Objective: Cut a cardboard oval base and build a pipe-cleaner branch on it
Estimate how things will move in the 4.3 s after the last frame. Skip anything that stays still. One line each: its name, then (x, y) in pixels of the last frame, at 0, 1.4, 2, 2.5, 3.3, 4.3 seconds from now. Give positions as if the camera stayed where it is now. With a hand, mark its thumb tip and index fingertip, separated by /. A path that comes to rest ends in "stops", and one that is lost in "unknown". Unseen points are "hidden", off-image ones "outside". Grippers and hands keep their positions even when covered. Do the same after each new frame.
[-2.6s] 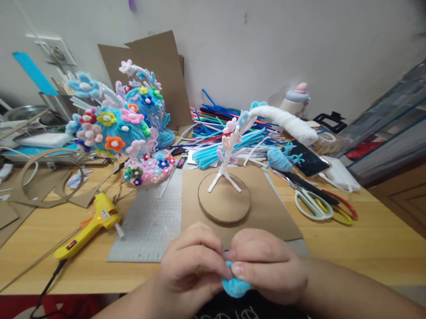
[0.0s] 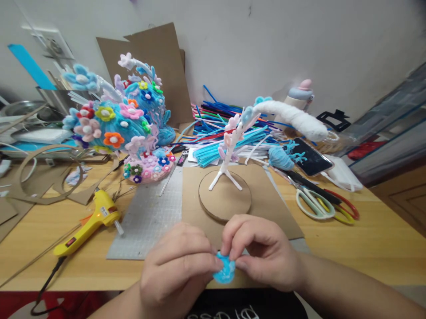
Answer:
blue pipe-cleaner coil: (224, 269) (227, 264) (223, 258) (218, 253) (222, 259) (223, 263)
left hand: (219, 263)/(227, 268) (217, 257)/(229, 263) (214, 252)/(227, 256) (210, 246)/(223, 251) (216, 254)/(226, 258) (221, 278)/(223, 263)
right hand: (235, 267)/(234, 268) (241, 263)/(235, 264) (230, 254)/(226, 257) (229, 259)/(219, 255) (235, 262)/(223, 263) (241, 268)/(225, 269)

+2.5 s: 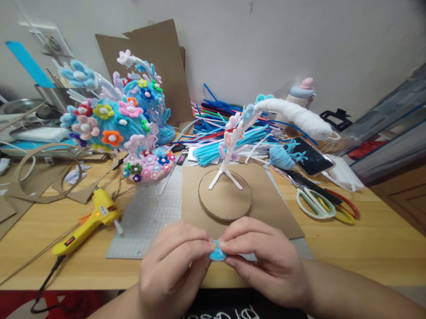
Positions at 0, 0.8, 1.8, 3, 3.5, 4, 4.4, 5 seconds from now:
blue pipe-cleaner coil: (218, 253) (222, 259) (223, 263) (222, 262) (222, 256) (222, 209) (220, 205) (219, 206)
left hand: (209, 245)/(223, 251) (216, 254)/(226, 258) (221, 279)/(223, 263) (181, 221)/(184, 249) (174, 195)/(155, 215) (184, 184)/(174, 193) (217, 208)/(214, 206) (221, 211)/(215, 219)
right hand: (229, 259)/(218, 256) (235, 262)/(222, 263) (241, 268)/(225, 269) (238, 267)/(225, 268) (231, 256)/(226, 256) (226, 205)/(224, 206) stops

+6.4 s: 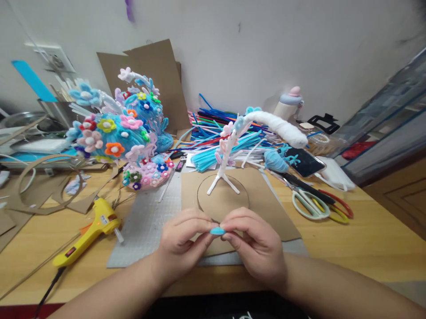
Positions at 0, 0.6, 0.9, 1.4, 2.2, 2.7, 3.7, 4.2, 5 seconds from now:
blue pipe-cleaner coil: (218, 231) (216, 227) (217, 227) (217, 222) (213, 219) (217, 229) (219, 202) stops
left hand: (213, 231)/(221, 232) (211, 228)/(219, 228) (212, 227)/(219, 227) (212, 227)/(215, 230) (207, 221)/(212, 224) (212, 229)/(220, 228) (180, 188)/(175, 201) (200, 204)/(202, 208) (185, 194)/(183, 189)
right hand: (226, 236)/(221, 232) (225, 230)/(216, 228) (225, 228)/(218, 232) (226, 228)/(216, 231) (240, 211)/(241, 220) (228, 215)/(227, 218) (227, 208)/(223, 211) (222, 222)/(210, 211) (232, 192)/(228, 188)

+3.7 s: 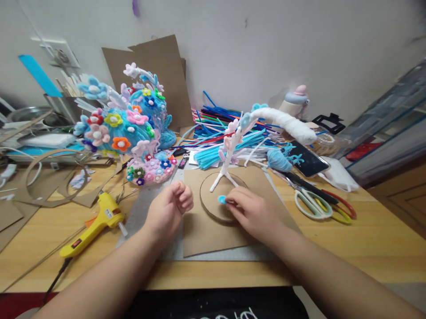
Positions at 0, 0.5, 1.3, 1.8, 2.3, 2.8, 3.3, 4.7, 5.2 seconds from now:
blue pipe-cleaner coil: (222, 199) (223, 199) (223, 199) (226, 200) (218, 208) (218, 211) (218, 210) (239, 184) (242, 182)
left hand: (184, 184)/(179, 197) (204, 200)/(205, 204) (188, 190)/(186, 186) (212, 202)/(212, 198) (220, 210)/(211, 215) (219, 215)/(213, 220) (219, 213)/(220, 223) (206, 200)/(210, 201) (229, 224)/(227, 207)
right hand: (229, 205)/(226, 207) (225, 218)/(213, 207) (235, 189)/(231, 185) (221, 201)/(224, 205) (221, 211)/(221, 214) (220, 211)/(222, 218) (220, 209)/(224, 218) (237, 186)/(240, 181) (245, 181)/(244, 176)

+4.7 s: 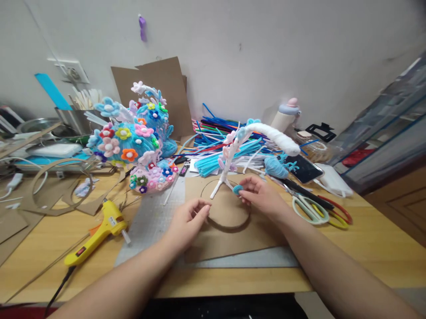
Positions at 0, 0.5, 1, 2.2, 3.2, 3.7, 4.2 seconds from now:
blue pipe-cleaner coil: (238, 191) (241, 189) (241, 188) (228, 198) (225, 201) stops
left hand: (208, 207)/(211, 208) (230, 230)/(228, 213) outside (235, 230)/(235, 202) (203, 195)/(205, 190) (199, 196)/(202, 192) (219, 213)/(230, 202)
right hand: (236, 192)/(240, 188) (244, 188)/(243, 183) (242, 187)/(240, 185) (241, 195)/(235, 188) (232, 207)/(219, 200) (235, 212)/(220, 204) (251, 181)/(242, 179)

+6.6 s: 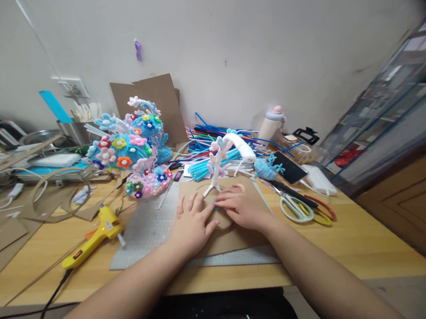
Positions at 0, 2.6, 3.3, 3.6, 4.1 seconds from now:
blue pipe-cleaner coil: (215, 203) (216, 203) (212, 211) (210, 215) (210, 217)
yellow hot glue gun: (99, 237) (169, 242) (171, 246) (180, 253) (180, 256)
left hand: (217, 220)/(216, 205) (177, 253)/(180, 252) (179, 243)/(186, 247) (189, 253)/(191, 259) (187, 253)/(184, 266)
right hand: (227, 206)/(213, 207) (219, 200)/(220, 203) (214, 207)/(217, 212) (213, 212)/(218, 216) (212, 213)/(219, 218)

